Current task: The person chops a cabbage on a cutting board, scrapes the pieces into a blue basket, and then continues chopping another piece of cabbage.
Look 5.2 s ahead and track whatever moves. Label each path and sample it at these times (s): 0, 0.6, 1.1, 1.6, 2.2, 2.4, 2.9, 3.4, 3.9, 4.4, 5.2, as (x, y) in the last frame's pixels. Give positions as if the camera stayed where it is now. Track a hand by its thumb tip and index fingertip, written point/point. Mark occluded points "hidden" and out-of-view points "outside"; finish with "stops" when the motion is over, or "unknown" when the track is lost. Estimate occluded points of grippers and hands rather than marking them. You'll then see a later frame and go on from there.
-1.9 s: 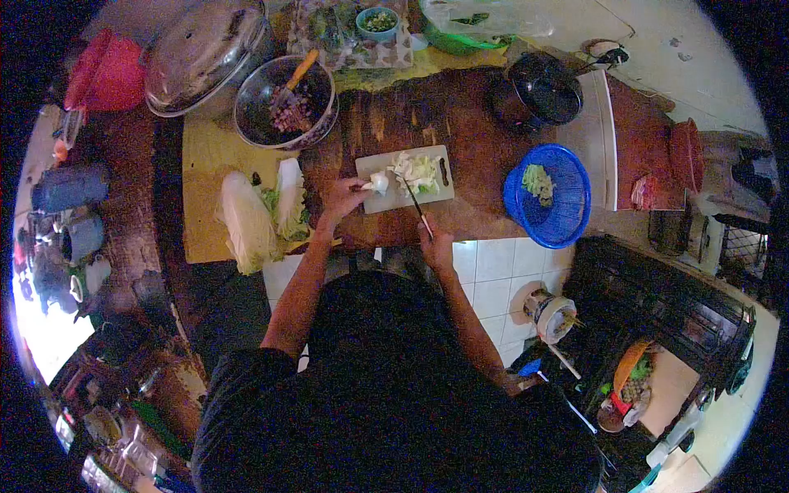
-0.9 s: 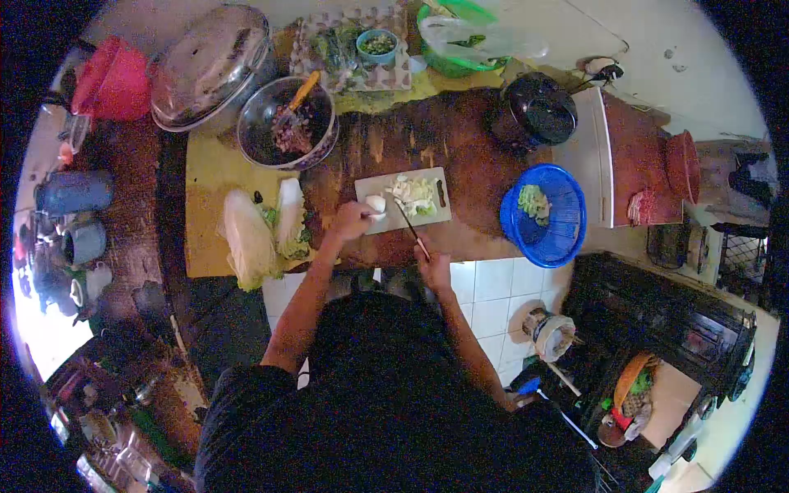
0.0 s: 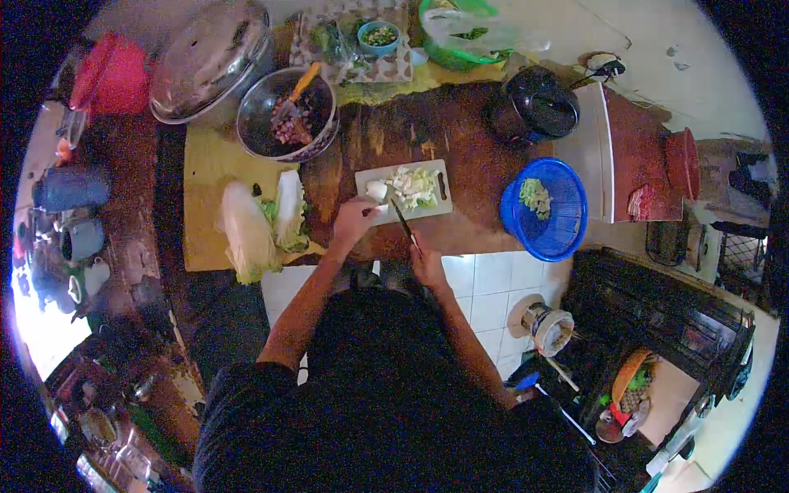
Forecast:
right hand: (413, 246)/(414, 232) (399, 250)/(407, 230) (399, 254)/(407, 234) (407, 255)/(411, 236) (402, 249)/(405, 230) (399, 248)/(405, 229) (399, 247)/(405, 230) (400, 248)/(405, 227) (407, 253)/(410, 235) (398, 247)/(402, 229) (415, 242)/(410, 225)

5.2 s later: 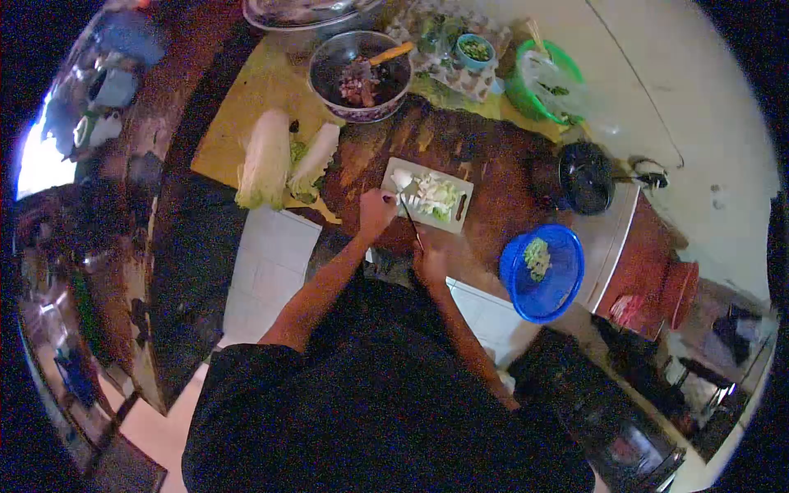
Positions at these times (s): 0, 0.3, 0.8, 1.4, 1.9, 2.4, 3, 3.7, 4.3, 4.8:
right hand: (416, 244)/(419, 227) (426, 237)/(427, 220) (432, 235)/(431, 219) (433, 241)/(433, 229) (423, 237)/(424, 222) (427, 239)/(423, 222) (437, 241)/(437, 225) stops

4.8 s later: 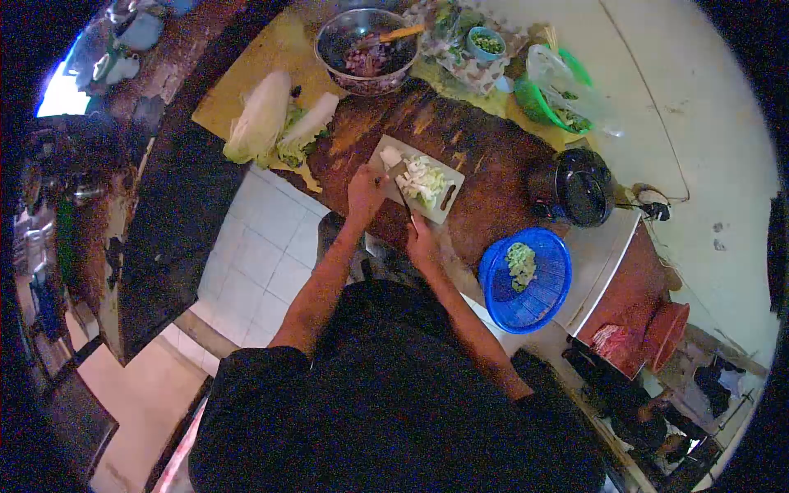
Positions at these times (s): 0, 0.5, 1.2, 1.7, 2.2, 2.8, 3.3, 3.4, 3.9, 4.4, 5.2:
kitchen knife: (404, 201) (411, 203) (397, 203) (392, 199) (391, 199) (393, 197) (393, 196) (392, 196) (406, 204) (423, 203) (445, 217)
left hand: (385, 179)/(380, 175) (381, 182)/(377, 171) (379, 186)/(374, 183) (378, 186)/(375, 179) (376, 186)/(373, 178) (377, 183)/(372, 178) (377, 183)/(373, 178) (377, 182)/(373, 178) (378, 182)/(373, 179) (396, 178)/(393, 171) (402, 180)/(402, 171)
right hand: (409, 226)/(413, 212) (418, 229)/(423, 216) (404, 225)/(409, 211) (399, 224)/(404, 209) (399, 222)/(402, 207) (401, 220)/(404, 204) (401, 219)/(404, 204) (400, 218)/(404, 203) (416, 228)/(417, 213) (430, 228)/(428, 212) (450, 239)/(453, 229)

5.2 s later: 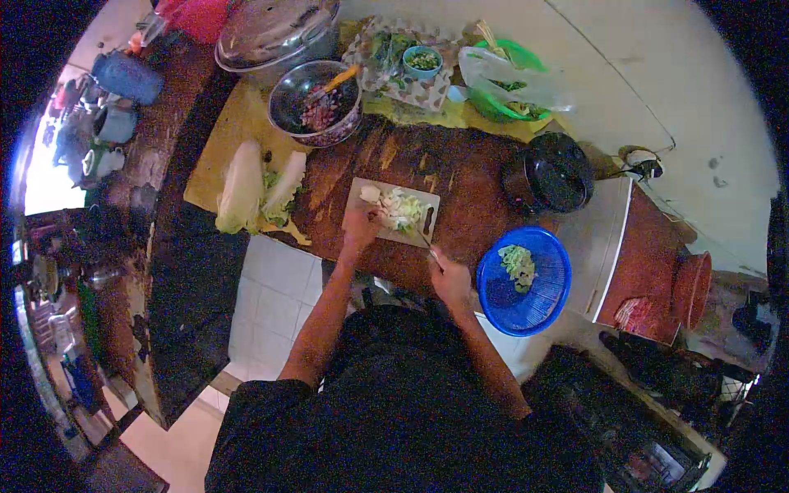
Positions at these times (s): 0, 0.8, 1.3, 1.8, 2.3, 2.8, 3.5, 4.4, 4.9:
kitchen knife: (424, 242) (412, 237) (406, 238) (407, 237) (410, 241) (414, 239) (394, 241) (364, 223) (369, 230)
white cabbage stem chunk: (370, 194) (370, 194) (370, 194) (370, 194) (370, 194) (370, 194) (374, 201) (362, 210) (364, 206)
left hand: (378, 216)/(377, 208) (398, 223)/(396, 219) (396, 222)/(392, 217) (391, 221)/(389, 215) (392, 220)/(388, 215) (394, 223)/(391, 217) (361, 204)/(366, 189) (352, 209)/(351, 203) (355, 207)/(360, 194)
right hand: (434, 262)/(435, 251) (415, 266)/(422, 255) (408, 262)/(414, 249) (410, 263)/(416, 251) (405, 256)/(414, 243) (414, 262)/(420, 246) (396, 270)/(401, 258) (360, 244)/(370, 230) (369, 256)/(378, 242)

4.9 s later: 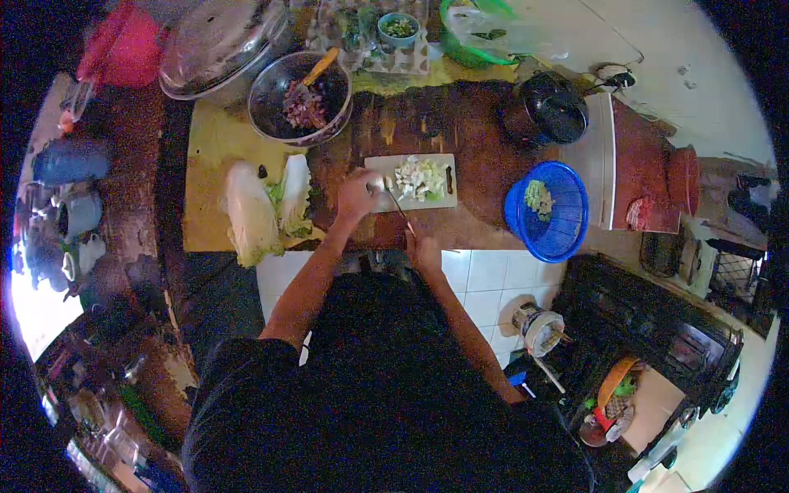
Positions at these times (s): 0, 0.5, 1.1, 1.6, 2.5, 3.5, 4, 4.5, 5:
kitchen knife: (398, 207) (408, 205) (399, 199) (399, 197) (399, 198) (407, 201) (398, 232) (394, 205) (391, 204)
right hand: (407, 232)/(411, 216) (413, 229)/(416, 218) (403, 220)/(408, 207) (401, 219)/(408, 204) (402, 218)/(408, 204) (408, 225)/(412, 215) (405, 244)/(406, 236) (400, 232)/(405, 217) (389, 224)/(399, 205)

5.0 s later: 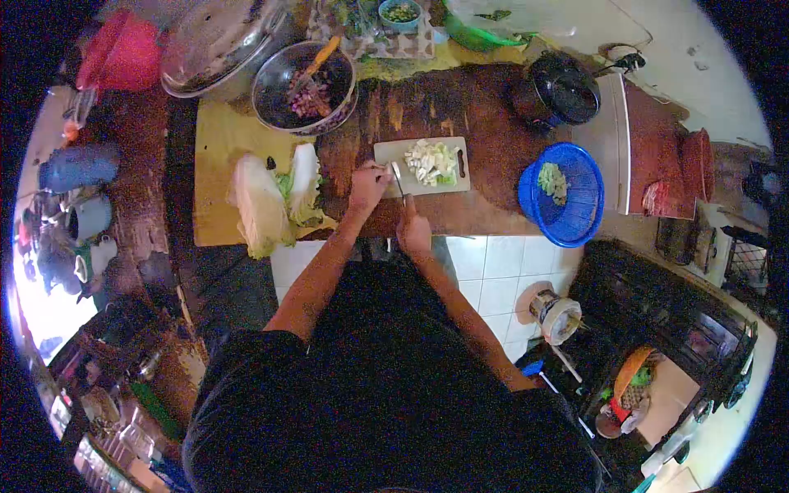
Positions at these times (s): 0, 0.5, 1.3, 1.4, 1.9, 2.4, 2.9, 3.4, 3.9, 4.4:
kitchen knife: (401, 190) (403, 185) (397, 186) (397, 186) (399, 193) (399, 188) (397, 193) (411, 196) (409, 196) (421, 197)
left hand: (388, 178)/(388, 172) (386, 176)/(385, 171) (386, 176)/(381, 174) (387, 176)/(381, 175) (389, 174)/(381, 176) (387, 177)/(382, 173) (387, 175)/(382, 172) (389, 171)/(388, 158) (391, 179)/(402, 157) (402, 181)/(407, 171)
right hand: (400, 211)/(409, 191) (403, 210)/(412, 194) (400, 211)/(407, 194) (400, 212)/(408, 195) (404, 220)/(413, 200) (402, 210)/(408, 197) (400, 214)/(402, 195) (419, 224)/(421, 211) (419, 222)/(424, 209) (430, 220)/(431, 210)

